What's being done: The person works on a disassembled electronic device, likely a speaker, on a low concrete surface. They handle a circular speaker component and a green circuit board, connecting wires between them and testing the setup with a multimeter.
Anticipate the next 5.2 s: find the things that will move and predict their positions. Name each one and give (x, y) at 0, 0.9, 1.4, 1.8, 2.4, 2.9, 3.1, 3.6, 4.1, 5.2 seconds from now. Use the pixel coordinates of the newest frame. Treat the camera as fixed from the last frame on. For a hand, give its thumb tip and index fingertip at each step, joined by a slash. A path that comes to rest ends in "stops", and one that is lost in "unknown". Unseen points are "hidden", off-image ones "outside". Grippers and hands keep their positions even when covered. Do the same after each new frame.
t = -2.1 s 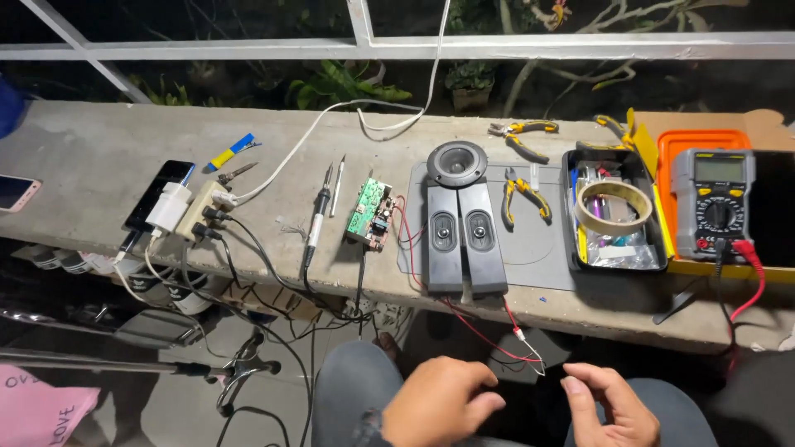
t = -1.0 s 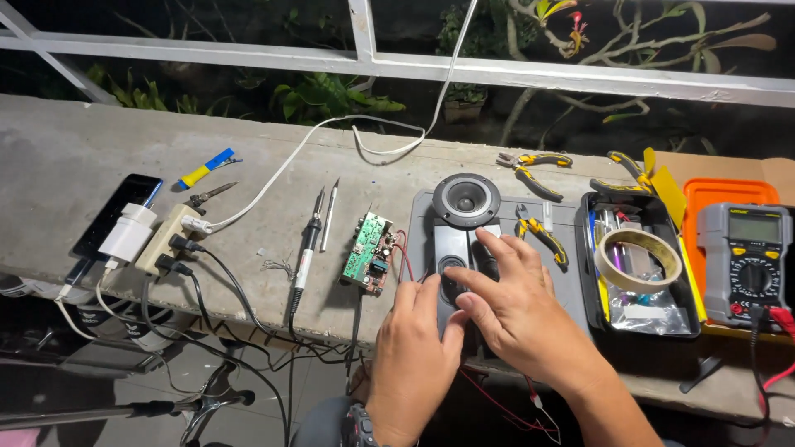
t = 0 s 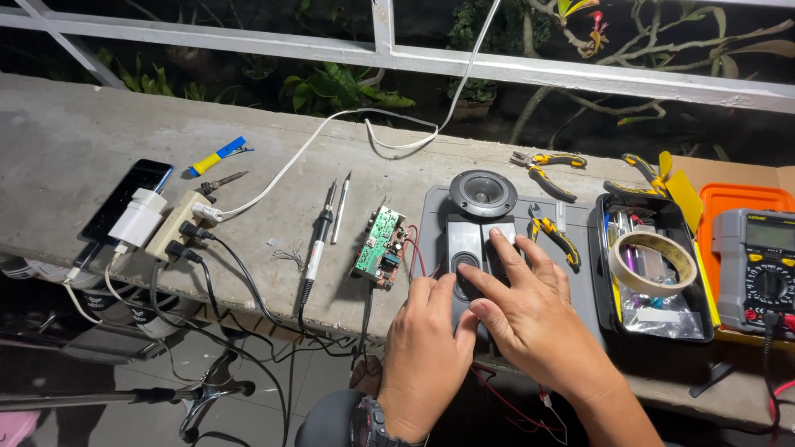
round black tweeter speaker: (483, 194) (483, 194) (483, 194) (483, 194) (483, 194) (483, 194) (483, 194) (483, 194) (476, 183) (470, 181)
left hand: (473, 313)/(455, 277) (477, 312)/(456, 278) (476, 311)/(455, 281) (495, 312)/(463, 271) (488, 305)/(460, 266) stops
right hand: (478, 302)/(462, 272) (492, 301)/(470, 285) (576, 254)/(563, 261) (521, 297)/(516, 253) (507, 301)/(507, 262) (507, 300)/(511, 259) (509, 300)/(511, 258) (523, 260)/(522, 219) (472, 191)/(500, 154) (483, 169)/(488, 167)

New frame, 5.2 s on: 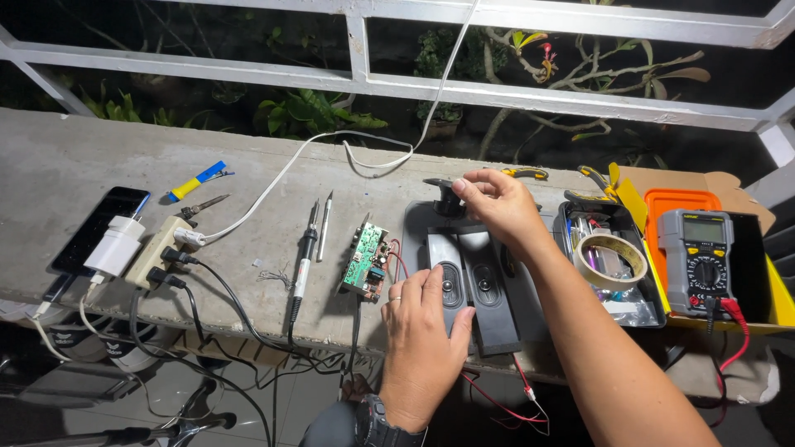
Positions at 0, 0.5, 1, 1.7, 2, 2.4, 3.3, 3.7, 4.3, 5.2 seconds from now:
right hand: (457, 184)/(461, 182) (450, 226)/(461, 178) (447, 235)/(453, 186) (451, 236)/(452, 195) (451, 236)/(448, 209) (451, 236)/(448, 211) (450, 236)/(448, 210) (450, 236)/(448, 210) (454, 233)/(451, 210) (472, 221)/(454, 195)

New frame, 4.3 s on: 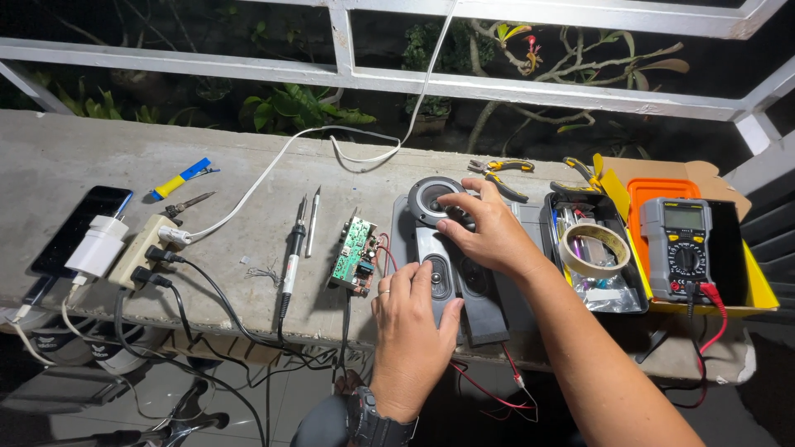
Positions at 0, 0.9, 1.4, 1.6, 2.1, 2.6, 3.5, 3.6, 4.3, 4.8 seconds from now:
round black tweeter speaker: (436, 201) (434, 193) (443, 194) (443, 194) (443, 194) (443, 194) (445, 189) (447, 188) (414, 202) (394, 189)
left hand: (458, 303)/(430, 265) (457, 301)/(433, 268) (452, 289)/(445, 283) (470, 297)/(453, 322) (503, 313)/(501, 288) (549, 345)/(530, 337) (473, 190)/(419, 144) (486, 198)/(422, 147) (443, 221)/(395, 165) (425, 206)/(372, 158)
right hand: (442, 226)/(439, 203) (460, 213)/(442, 188) (473, 223)/(468, 204) (515, 259)/(508, 270) (541, 351)/(491, 307) (616, 336)/(515, 340) (584, 297)/(537, 274) (585, 298)/(537, 273) (506, 302)/(506, 280) (478, 318)/(488, 285)

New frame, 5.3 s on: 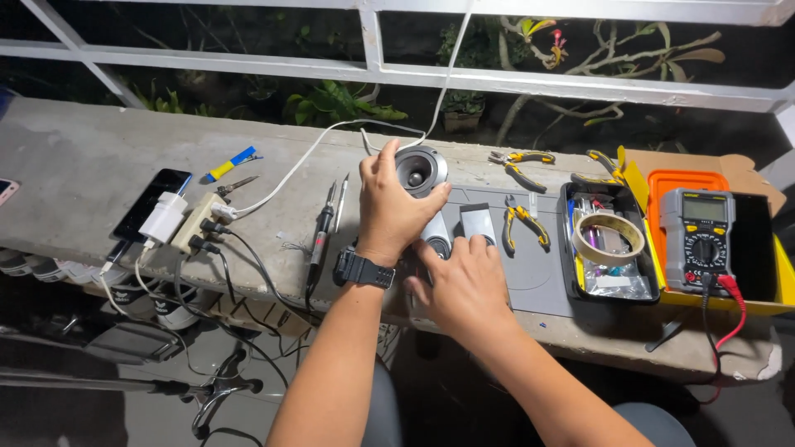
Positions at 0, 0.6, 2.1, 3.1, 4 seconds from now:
round black tweeter speaker: (417, 173) (396, 157) (479, 283) (424, 299) (439, 316)
left hand: (448, 192)/(396, 140) (427, 175)/(368, 126) (477, 311)/(475, 228) (383, 242)/(398, 285) (411, 233)/(409, 285)
right hand: (414, 281)/(419, 247) (434, 270)/(437, 221) (523, 289)/(510, 266) (449, 348)/(476, 306) (443, 351)/(459, 294)

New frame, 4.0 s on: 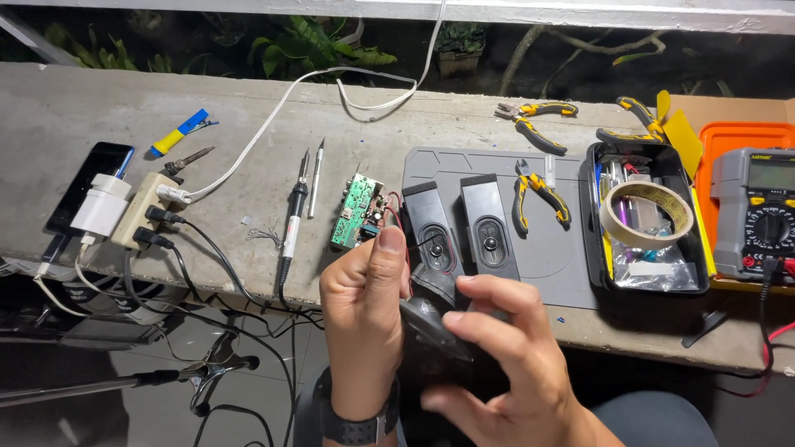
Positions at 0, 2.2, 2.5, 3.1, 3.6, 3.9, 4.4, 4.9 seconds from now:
round black tweeter speaker: (432, 335) (446, 293) (444, 289) (456, 281) (466, 289) (484, 256) (506, 223) (477, 253)
left hand: (391, 235)/(392, 302) (406, 258)/(422, 287) (395, 253)/(406, 258) (422, 278)/(452, 239) (450, 293)/(476, 245) (405, 301)/(392, 211) (316, 251)/(322, 236) (294, 241)/(301, 223)
right hand: (439, 392)/(458, 315) (472, 304)/(442, 286) (508, 302)/(470, 294) (480, 325)/(472, 256) (483, 320)/(494, 257) (513, 289)/(528, 229) (533, 256)/(539, 200) (510, 268)/(495, 211)

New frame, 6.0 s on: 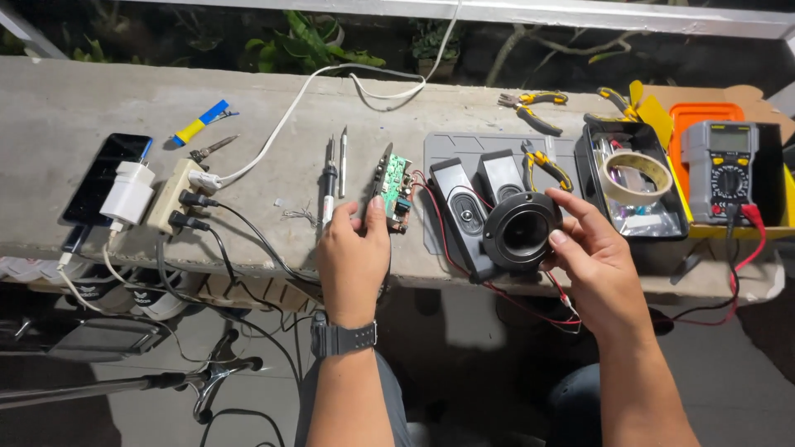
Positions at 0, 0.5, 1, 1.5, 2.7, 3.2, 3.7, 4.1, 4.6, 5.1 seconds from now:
round black tweeter speaker: (522, 232) (524, 246) (523, 241) (526, 237) (490, 234) (474, 227) (475, 236) (476, 242) (478, 247) (460, 233)
left hand: (376, 198)/(357, 208) (377, 199)/(362, 210) (379, 208)/(357, 208) (400, 226)/(363, 204) (357, 185)/(365, 192) (353, 192)/(363, 201) (449, 224)/(451, 224) (457, 226)/(455, 239) (459, 233)/(455, 246) (426, 215)/(436, 215)
right hand: (554, 232)/(555, 190) (554, 242)/(546, 200) (555, 233)/(549, 195) (557, 231)/(548, 197) (522, 242)/(531, 210) (507, 235)/(518, 203) (507, 233)/(521, 200) (335, 422)/(298, 389) (336, 410)/(343, 406) (496, 217)/(489, 194)

